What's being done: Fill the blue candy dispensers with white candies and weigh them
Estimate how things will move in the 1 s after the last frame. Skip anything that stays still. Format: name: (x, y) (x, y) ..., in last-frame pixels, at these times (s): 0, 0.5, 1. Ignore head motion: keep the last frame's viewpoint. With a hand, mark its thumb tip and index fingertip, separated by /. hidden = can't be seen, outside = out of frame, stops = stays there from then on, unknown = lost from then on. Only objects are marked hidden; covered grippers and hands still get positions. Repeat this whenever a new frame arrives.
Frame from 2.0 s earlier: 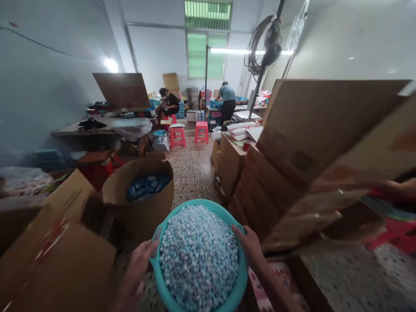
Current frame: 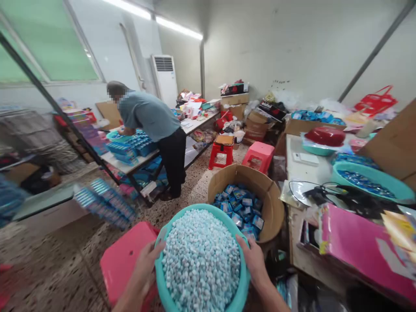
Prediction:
teal basin of white candies: (202, 260) (203, 176) (203, 148)
left hand: (169, 242)/(168, 244) (187, 164)/(186, 169) (192, 140)/(192, 142)
right hand: (238, 235)/(241, 245) (225, 168)/(226, 178) (218, 145)/(218, 152)

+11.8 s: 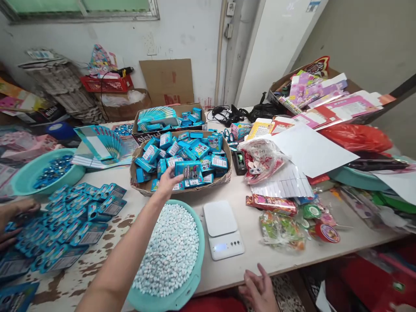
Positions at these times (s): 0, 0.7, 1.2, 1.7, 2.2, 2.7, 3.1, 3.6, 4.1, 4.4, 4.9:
blue candy dispenser: (176, 167) (226, 287) (229, 290) (204, 259) (181, 255) (182, 251) (183, 248) (179, 248) (182, 245) (188, 252) (197, 254)
left hand: (184, 175)/(181, 166) (189, 249)/(190, 248) (183, 230)/(177, 223) (170, 224)/(170, 231) (155, 229)/(157, 236) (164, 221)/(165, 231) (163, 220)/(166, 227) (161, 223)/(164, 224) (163, 240)/(174, 226) (132, 240)/(148, 216) (175, 230)/(173, 230)
right hand: (247, 273)/(252, 262) (217, 310)/(223, 277) (219, 293)/(230, 276) (192, 266)/(204, 252) (173, 262)/(176, 251) (175, 257)/(177, 247) (176, 255)/(178, 245) (172, 255)/(176, 244) (171, 251)/(177, 241) (176, 259)/(185, 243) (185, 262)/(194, 248)

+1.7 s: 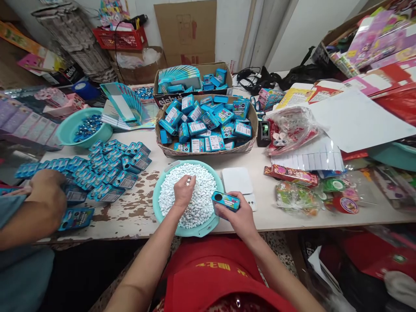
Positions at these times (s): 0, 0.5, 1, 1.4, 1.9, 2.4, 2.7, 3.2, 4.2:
blue candy dispenser: (226, 203) (204, 199) (205, 196) (207, 193) (204, 193) (207, 191) (213, 195) (218, 200) (200, 194)
left hand: (194, 176)/(193, 182) (186, 173)/(187, 180) (194, 167)/(194, 176) (194, 165)/(195, 173) (193, 167)/(194, 170) (198, 177)/(204, 170) (171, 175)/(179, 162) (198, 182)/(196, 182) (182, 167)/(184, 178)
right hand: (218, 204)/(226, 197) (199, 202)/(202, 195) (201, 198)/(203, 191) (202, 196)/(205, 189) (199, 196)/(203, 188) (199, 192)/(204, 186) (205, 196)/(212, 187) (210, 202)/(217, 194) (195, 197)/(198, 190)

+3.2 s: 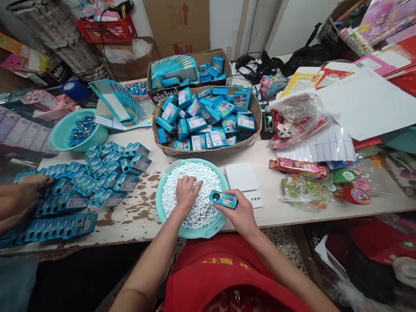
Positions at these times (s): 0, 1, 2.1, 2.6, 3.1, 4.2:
blue candy dispenser: (224, 200) (205, 196) (205, 191) (206, 191) (208, 190) (248, 173)
left hand: (201, 182)/(198, 182) (183, 170)/(186, 181) (193, 165)/(192, 168) (192, 163)/(191, 169) (187, 163)/(190, 163) unknown
right hand: (215, 204)/(222, 195) (200, 200)/(202, 192) (199, 195)/(202, 187) (200, 195)/(205, 186) (201, 193)/(207, 183) (255, 176)/(265, 166)

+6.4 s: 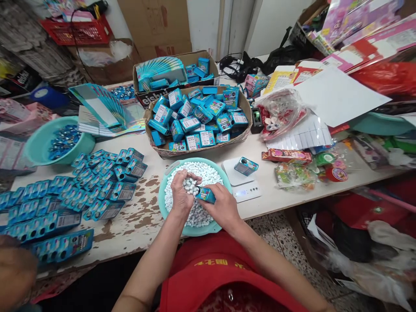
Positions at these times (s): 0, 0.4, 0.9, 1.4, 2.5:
blue candy dispenser: (205, 195) (205, 195) (207, 191) (207, 190) (226, 216)
left hand: (188, 170)/(188, 177) (192, 167)/(193, 175) (193, 162)/(196, 172) (195, 161)/(196, 169) (209, 183)/(204, 178)
right hand: (201, 199)/(202, 189) (201, 197)/(201, 188) (202, 195)/(202, 185) (203, 195)/(204, 185) (221, 220)/(226, 208)

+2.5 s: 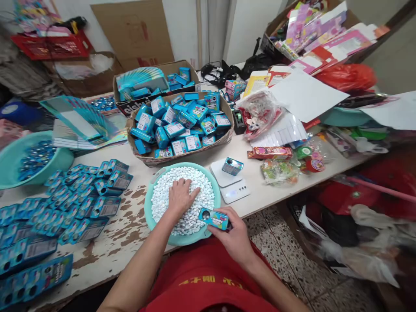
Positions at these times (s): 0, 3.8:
blue candy dispenser: (214, 219) (232, 197)
right hand: (209, 224)/(213, 211) (223, 202)/(228, 194)

